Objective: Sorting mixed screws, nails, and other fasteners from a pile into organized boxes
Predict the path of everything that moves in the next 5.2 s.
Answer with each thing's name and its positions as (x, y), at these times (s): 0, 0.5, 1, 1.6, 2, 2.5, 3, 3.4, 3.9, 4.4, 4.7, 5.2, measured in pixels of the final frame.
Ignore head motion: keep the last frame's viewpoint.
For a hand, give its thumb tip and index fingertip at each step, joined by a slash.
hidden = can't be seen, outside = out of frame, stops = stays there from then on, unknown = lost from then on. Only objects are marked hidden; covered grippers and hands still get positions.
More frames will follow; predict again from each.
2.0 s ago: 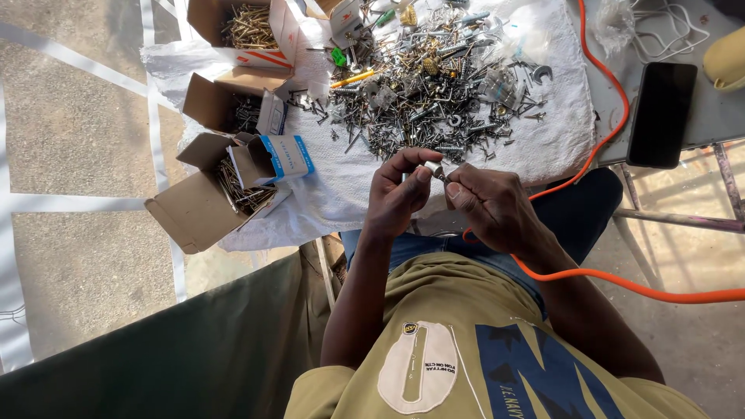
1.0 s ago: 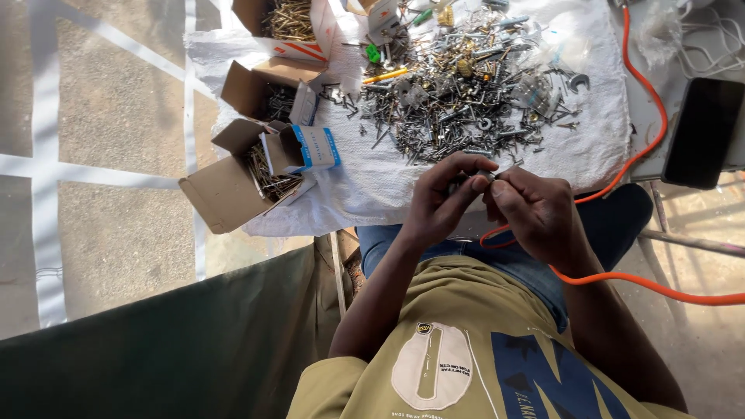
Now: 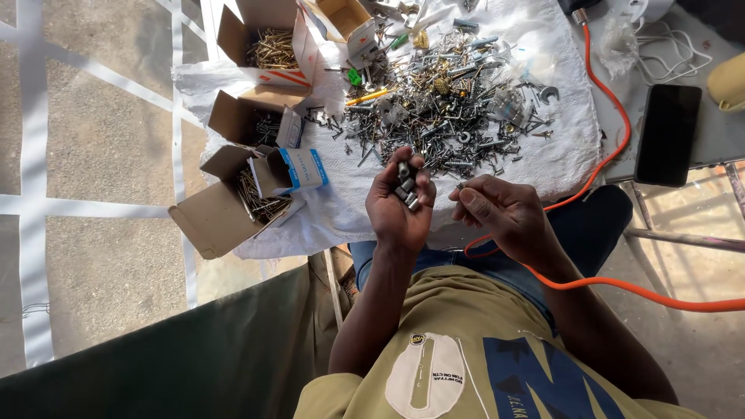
handful of metal nuts: (406, 186) (424, 194) (487, 174) (566, 150) (571, 151) (565, 152) (673, 142) hidden hidden hidden hidden hidden
left hand: (392, 167)/(407, 152) (404, 172)/(425, 160) (515, 147)/(518, 160) (552, 61)/(527, 38) (544, 43)/(531, 27) outside outside outside outside (661, 121)/(655, 102) (513, 196)/(515, 193) (417, 168)/(418, 166)
right hand: (464, 191)/(455, 208) (459, 171)/(461, 174) (496, 147)/(481, 154) (580, 107)/(566, 129) (577, 111)/(566, 133) (569, 120)/(561, 144) (687, 92)/(668, 128) outside outside outside outside/(740, 172) (489, 229)/(491, 236)

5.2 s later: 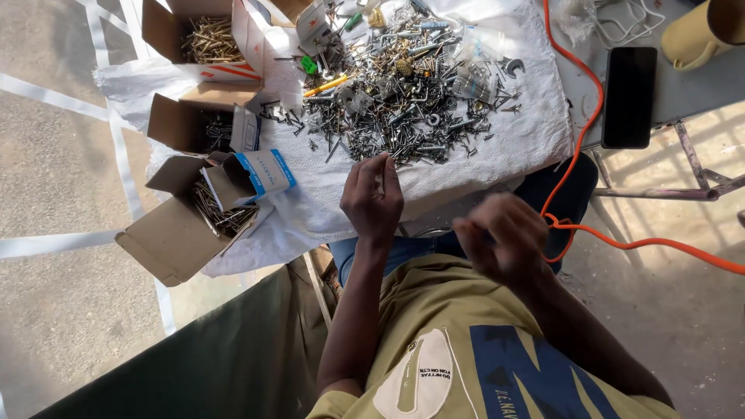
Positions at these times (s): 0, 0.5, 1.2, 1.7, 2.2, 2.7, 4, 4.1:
left hand: (387, 159)/(387, 156) (377, 161)/(377, 158) (391, 164)/(391, 161) (397, 159)/(392, 157) (393, 158)/(394, 160) (372, 195)/(375, 197) (323, 213)/(292, 208) (324, 211)/(293, 207)
right hand: (469, 217)/(472, 224) (434, 132)/(438, 128) (437, 121)/(447, 121) (439, 119)/(447, 118) (435, 117)/(442, 118) (299, 177)/(292, 151) (293, 205)/(282, 138) (311, 198)/(302, 142)

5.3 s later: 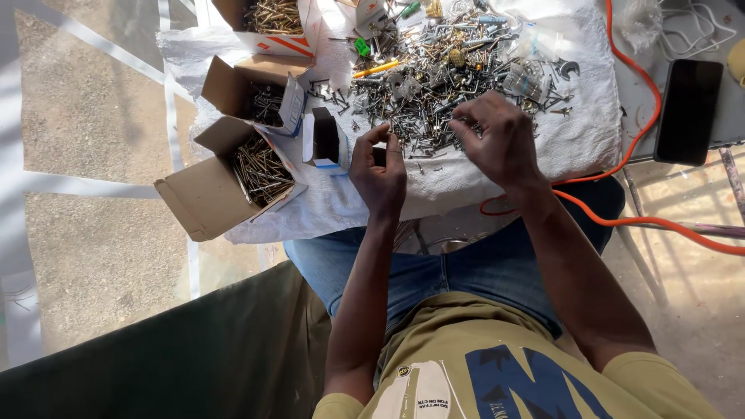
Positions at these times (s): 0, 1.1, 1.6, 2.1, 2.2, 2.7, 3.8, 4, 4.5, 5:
bunch of small dark screws: hidden hidden hidden hidden hidden (528, 100) (498, 124) (531, 105) (521, 125) (513, 143)
left hand: (388, 131)/(385, 121) (407, 161)/(411, 156) (408, 160)/(414, 158) (413, 155)/(417, 152) (420, 152)/(421, 149) (471, 149)/(480, 147) (467, 144)/(469, 146) (463, 140)/(467, 140) (464, 129)/(466, 129) (445, 132)/(450, 128)
right hand: (448, 123)/(452, 120) (418, 167)/(425, 163) (422, 165)/(427, 162) (489, 133)/(491, 124) (485, 134)/(486, 126) (502, 106)/(513, 104) (485, 128)/(486, 123) (517, 103)/(514, 102) (521, 81)/(522, 104) (500, 145)/(508, 138)

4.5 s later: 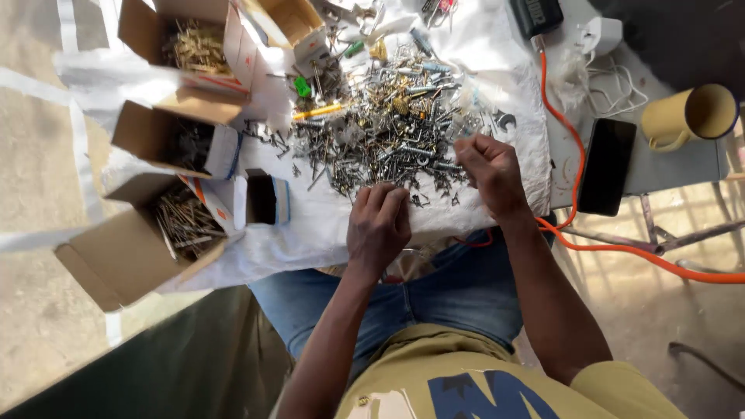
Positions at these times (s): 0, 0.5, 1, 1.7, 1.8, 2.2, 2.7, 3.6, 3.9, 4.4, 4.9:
left hand: (404, 192)/(406, 194) (385, 196)/(390, 193) (336, 194)/(339, 192) (369, 209)/(368, 202) (364, 212)/(367, 203) (340, 216)/(349, 213) (337, 217)/(345, 218) (329, 229)/(337, 232) stops
right hand: (458, 143)/(461, 164) (442, 196)/(449, 191) (438, 192)/(440, 189) (423, 184)/(426, 196) (409, 194)/(415, 191) (412, 197)/(411, 191) (409, 198)/(406, 196) (381, 197)/(385, 201) (369, 207)/(369, 203) (388, 186)/(389, 190) (362, 202)/(361, 194)

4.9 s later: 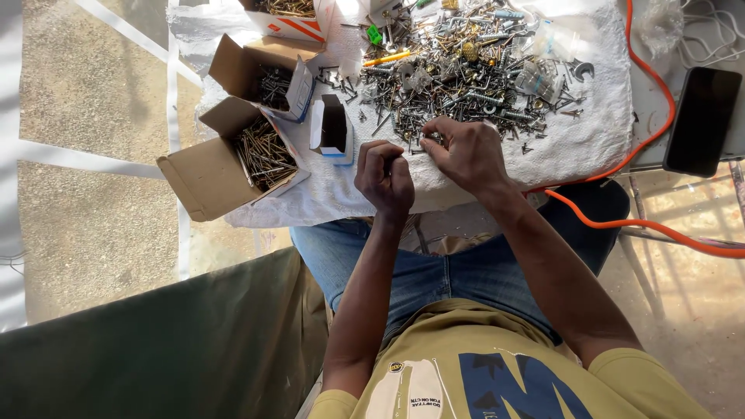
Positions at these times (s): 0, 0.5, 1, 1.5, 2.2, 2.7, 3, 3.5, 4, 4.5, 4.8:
bunch of small dark screws: hidden (475, 127) (463, 116) (451, 107) (448, 107) (446, 106) (444, 106) hidden hidden hidden hidden
left hand: (394, 152)/(403, 153) (395, 150)/(404, 149) (396, 144)/(402, 138) (397, 145)/(403, 140) (389, 155)/(401, 156) (389, 154)/(401, 157) (388, 154)/(400, 157) (387, 152)/(400, 157) (389, 150)/(399, 149) (400, 137)/(402, 131) (410, 137)/(417, 131)
right hand: (425, 141)/(425, 133) (462, 110)/(460, 110) (418, 124)/(417, 118) (433, 108)/(431, 105) (423, 127)/(425, 123) (420, 118)/(420, 116) (428, 109)/(427, 108) (422, 120)/(425, 123) (420, 126)/(420, 125) (446, 109)/(443, 117) (422, 127)/(426, 125)

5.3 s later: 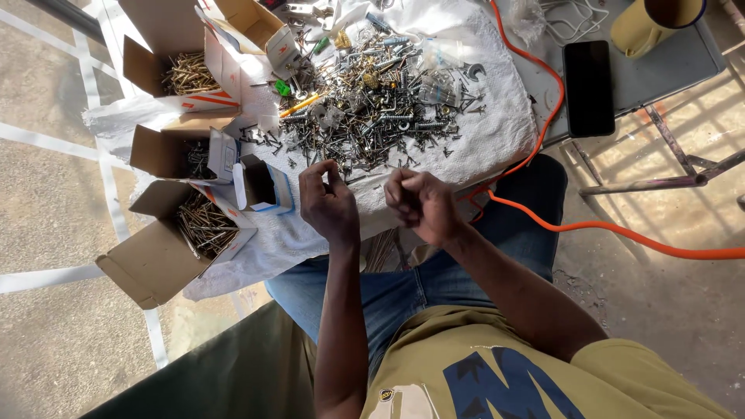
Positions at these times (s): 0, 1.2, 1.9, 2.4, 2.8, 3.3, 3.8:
bunch of small dark screws: (409, 200) (429, 269) hidden hidden hidden hidden hidden
left hand: (329, 165)/(333, 164) (523, 337)/(525, 314) (423, 149)/(412, 146) (372, 148)/(373, 148) (347, 159)/(346, 152) (396, 169)/(380, 151) (381, 155)/(366, 144)
right hand: (404, 183)/(400, 194) (413, 246)/(424, 264) (531, 185)/(505, 219) (562, 187)/(521, 215) (517, 127)/(485, 152) (413, 130)/(420, 118) (388, 127)/(393, 114)

